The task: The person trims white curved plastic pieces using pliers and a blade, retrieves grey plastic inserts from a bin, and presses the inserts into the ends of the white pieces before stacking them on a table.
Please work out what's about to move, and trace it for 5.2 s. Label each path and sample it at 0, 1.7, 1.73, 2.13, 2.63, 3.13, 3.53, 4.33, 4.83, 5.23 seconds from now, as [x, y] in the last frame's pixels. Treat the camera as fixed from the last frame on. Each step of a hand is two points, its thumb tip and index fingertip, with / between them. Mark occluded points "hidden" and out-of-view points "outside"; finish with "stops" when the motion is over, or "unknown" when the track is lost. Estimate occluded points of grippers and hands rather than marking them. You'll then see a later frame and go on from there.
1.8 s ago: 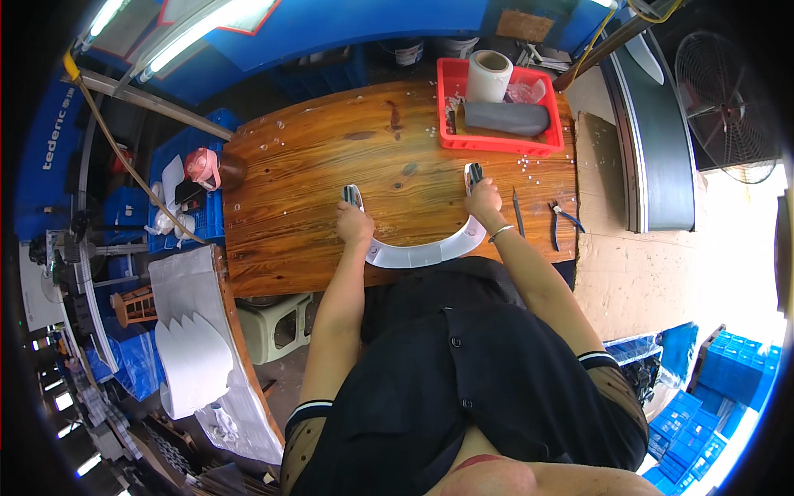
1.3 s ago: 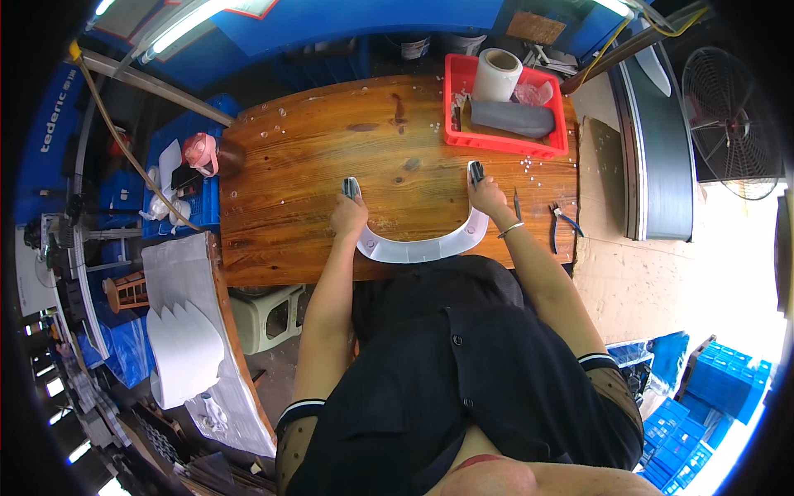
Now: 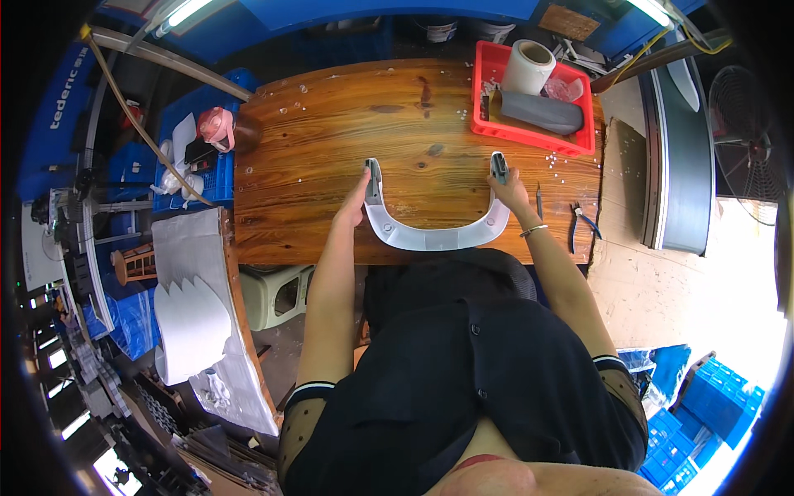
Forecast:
white curved plastic piece: [438, 239] [453, 272] [453, 272] [453, 274] [461, 274] [441, 251] [479, 193] [485, 190] [493, 218] [484, 208]
grey plastic insert: [372, 177] [338, 210] [337, 209] [335, 216] [350, 208] [382, 188] [375, 202] [402, 235] [379, 247] [385, 252]
grey plastic insert: [499, 167] [556, 190] [555, 189] [555, 188] [555, 178] [541, 124] [509, 90] [497, 93] [522, 98] [512, 97]
left hand: [366, 169]/[374, 179] [348, 230]/[341, 190] [348, 229]/[341, 190] [343, 228]/[341, 191] [307, 213]/[358, 191] [320, 175]/[367, 163] [310, 190]/[363, 170] [303, 210]/[353, 197] [297, 224]/[349, 212] [300, 231]/[353, 215]
right hand: [488, 177]/[508, 173] [555, 213]/[531, 188] [555, 212]/[531, 189] [554, 209]/[533, 187] [557, 189]/[533, 179] [434, 219]/[462, 162] [381, 236]/[399, 177] [410, 279]/[423, 201] [389, 285]/[396, 214] [397, 287]/[400, 222]

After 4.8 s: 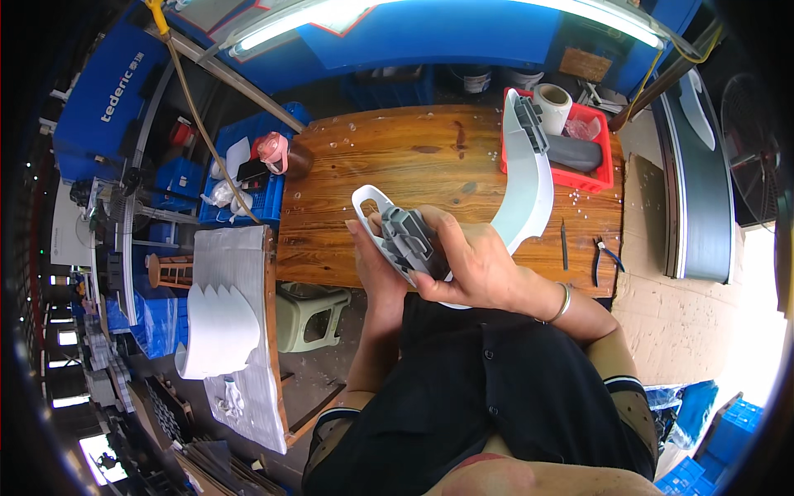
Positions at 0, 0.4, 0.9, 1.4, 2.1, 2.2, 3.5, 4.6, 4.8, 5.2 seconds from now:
white curved plastic piece: [512, 229] [503, 218] [501, 226] [518, 258] [500, 240] [502, 243] [446, 285] [428, 297] [429, 294] [422, 290]
grey plastic insert: [412, 239] [416, 243] [418, 242] [411, 200] [409, 219] [410, 222] [353, 225] [349, 234] [359, 233] [358, 231]
grey plastic insert: [531, 124] [521, 123] [522, 126] [540, 155] [529, 128] [541, 129] [554, 166] [524, 211] [520, 217] [514, 216]
left hand: [344, 223]/[388, 222] [346, 227]/[392, 224] [350, 230]/[396, 225] [366, 201]/[400, 182] [355, 217]/[390, 197] [355, 220]/[391, 201] [350, 208]/[369, 219] [541, 222]/[522, 167] [534, 225]/[513, 177] [527, 208]/[509, 179]
right hand: [418, 275]/[427, 212] [425, 276]/[431, 217] [422, 277]/[431, 217] [411, 230]/[429, 190] [414, 247]/[423, 182] [413, 253]/[422, 187] [496, 238]/[511, 190] [560, 207]/[511, 204] [553, 213]/[509, 212] [548, 214]/[509, 215]

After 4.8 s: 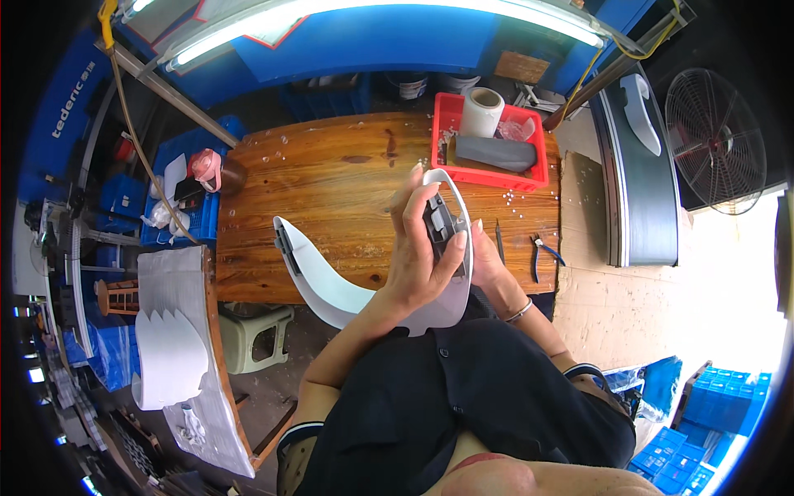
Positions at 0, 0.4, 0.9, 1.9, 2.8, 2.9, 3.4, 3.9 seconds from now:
white curved plastic piece: [360, 306] [353, 303] [350, 306] [353, 299] [353, 301] [355, 301] [399, 300] [390, 305]
grey plastic insert: [287, 249] [286, 248] [289, 247] [294, 241] [293, 244] [294, 243] [285, 223] [289, 238]
grey plastic insert: [442, 224] [435, 223] [428, 229] [431, 224] [432, 215] [433, 211] [495, 189] [483, 211]
left hand: [457, 231]/[432, 185] [448, 215]/[428, 187] [440, 222]/[426, 191] [439, 215]/[428, 187] [445, 214]/[417, 172] [446, 215]/[405, 164] [278, 228]/[287, 214] [293, 249]/[309, 245]
right hand: [481, 216]/[436, 218] [475, 218]/[436, 221] [474, 218]/[433, 221] [466, 216]/[433, 217] [464, 220]/[432, 227] [462, 221]/[432, 229] [511, 191]/[478, 217] [479, 221]/[471, 213]

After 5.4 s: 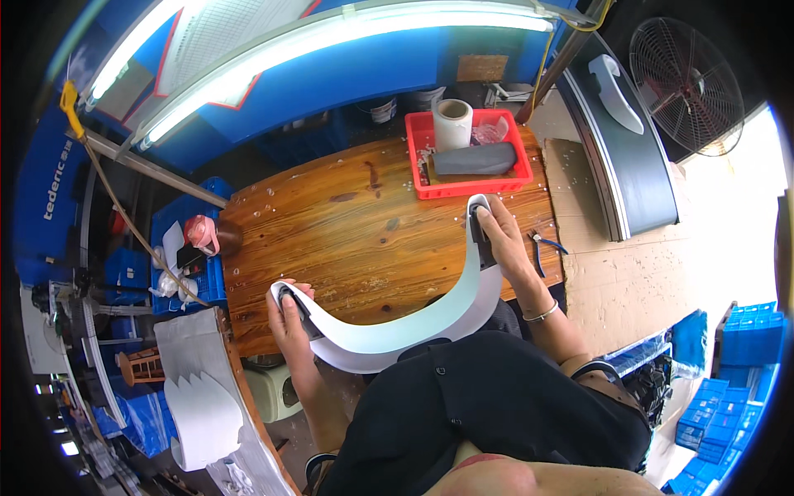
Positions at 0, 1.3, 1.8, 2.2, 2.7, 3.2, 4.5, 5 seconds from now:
white curved plastic piece: [403, 339] [411, 338] [415, 305] [296, 270] [179, 450] [176, 420] [168, 420] [168, 420]
grey plastic insert: [298, 314] [305, 299] [299, 258] hidden hidden hidden hidden hidden
grey plastic insert: [481, 233] [487, 231] [464, 178] hidden hidden hidden hidden hidden
left hand: [284, 296]/[290, 282] [278, 305]/[303, 270] [310, 307]/[338, 286] [326, 355]/[293, 324] [191, 461]/[172, 453] [187, 444]/[170, 432] [475, 412]/[469, 400] outside
right hand: [480, 211]/[471, 211] [478, 222]/[473, 207] [447, 191]/[446, 183] [343, 263]/[340, 272] [351, 281]/[363, 287] [346, 303]/[352, 306] [466, 433]/[454, 430] outside

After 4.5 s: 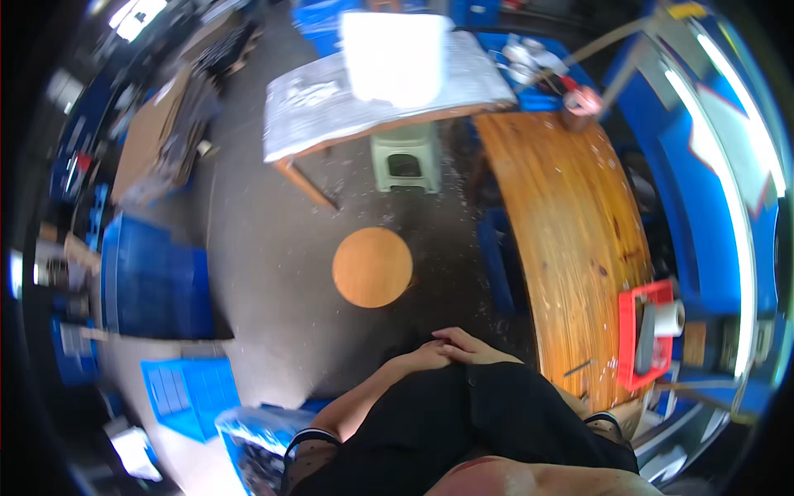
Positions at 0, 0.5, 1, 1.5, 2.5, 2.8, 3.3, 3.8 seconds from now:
left hand: [451, 356]/[456, 348] [274, 335]/[279, 333] [210, 218]/[214, 224] [198, 92]/[198, 90] [244, 13]/[241, 17] outside outside outside
right hand: [448, 350]/[440, 335] [276, 302]/[279, 306] [230, 203]/[239, 210] [225, 113]/[229, 116] [275, 3]/[276, 4] outside outside outside

